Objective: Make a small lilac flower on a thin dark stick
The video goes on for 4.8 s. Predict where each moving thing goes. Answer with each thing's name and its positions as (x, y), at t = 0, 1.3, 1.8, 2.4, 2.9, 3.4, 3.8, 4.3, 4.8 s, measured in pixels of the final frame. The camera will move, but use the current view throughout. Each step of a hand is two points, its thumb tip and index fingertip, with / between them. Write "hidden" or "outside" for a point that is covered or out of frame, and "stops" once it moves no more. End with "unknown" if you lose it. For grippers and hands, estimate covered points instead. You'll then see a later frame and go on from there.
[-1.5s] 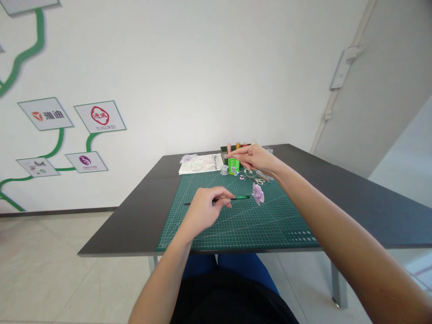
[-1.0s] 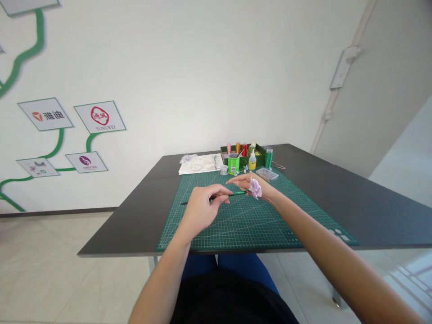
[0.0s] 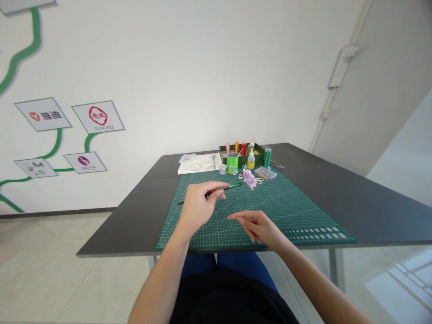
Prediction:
lilac flower on a thin dark stick wrapped with green thread: (229, 187) (235, 188) (239, 193) (243, 209) (245, 214) (248, 216) (245, 213) (239, 208) (237, 207)
left hand: (220, 189)/(230, 187) (223, 191)/(234, 188) (228, 196)/(239, 192) (233, 213)/(244, 207) (234, 221)/(249, 212) (235, 223)/(252, 214) (233, 218)/(247, 210) (228, 214)/(239, 210) (227, 211)/(236, 210)
right hand: (236, 218)/(227, 220) (276, 200)/(274, 198) (238, 206)/(230, 197) (248, 224)/(234, 213) (252, 230)/(237, 220) (253, 231)/(237, 222) (253, 230)/(236, 220) (253, 233)/(235, 222) (267, 267)/(250, 258)

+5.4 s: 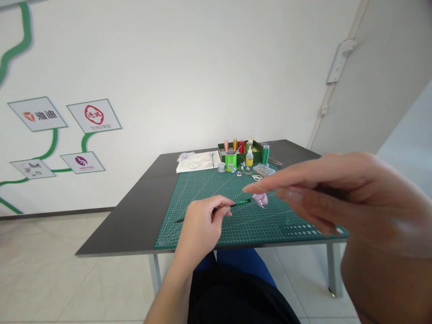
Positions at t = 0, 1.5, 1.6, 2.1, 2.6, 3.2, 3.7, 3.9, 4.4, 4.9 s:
lilac flower on a thin dark stick wrapped with green thread: (236, 203) (234, 206) (234, 205) (229, 200) (227, 196) (229, 196) (228, 195) (228, 194) (231, 196) (226, 195)
left hand: (225, 206)/(235, 207) (224, 206)/(234, 209) (223, 206)/(232, 209) (218, 202)/(228, 204) (216, 199)/(227, 190) (218, 198)/(230, 195) (218, 199)/(229, 195) (217, 199)/(228, 196) (221, 200)/(231, 196) (217, 199)/(227, 195)
right hand: (277, 194)/(252, 192) (223, 172)/(215, 173) (222, 178)/(216, 179) (227, 207)/(221, 212) (233, 219)/(224, 222) (233, 222)/(225, 225) (242, 214)/(234, 213) (254, 205)/(250, 204) (235, 217)/(230, 195) (234, 220)/(224, 205)

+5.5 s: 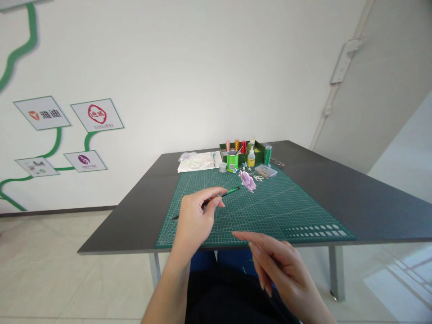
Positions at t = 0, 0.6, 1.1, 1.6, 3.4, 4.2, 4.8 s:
lilac flower on a thin dark stick wrapped with green thread: (227, 193) (228, 194) (233, 199) (237, 204) (237, 204) (240, 207) (241, 208)
left hand: (217, 198)/(227, 193) (219, 198)/(226, 195) (224, 201)/(232, 202) (228, 205)/(237, 208) (227, 206)/(236, 208) (230, 207)/(241, 211) (230, 208)/(241, 212)

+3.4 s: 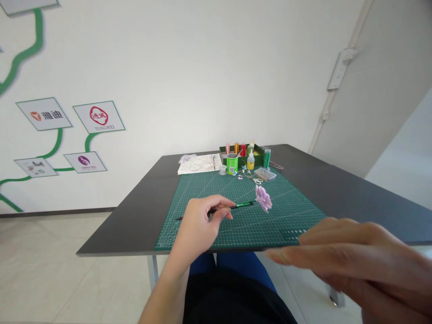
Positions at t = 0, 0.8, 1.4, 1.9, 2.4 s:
lilac flower on a thin dark stick wrapped with green thread: (237, 206) (240, 209) (241, 210) (232, 200) (227, 194)
left hand: (227, 207)/(236, 210) (231, 209)/(240, 213) (230, 209)/(241, 214) (221, 202)/(230, 204) (218, 198)/(227, 192)
right hand: (313, 247)/(275, 244) (236, 157)/(223, 158) (234, 176)/(224, 178) (239, 209)/(229, 212) (243, 226)/(231, 230)

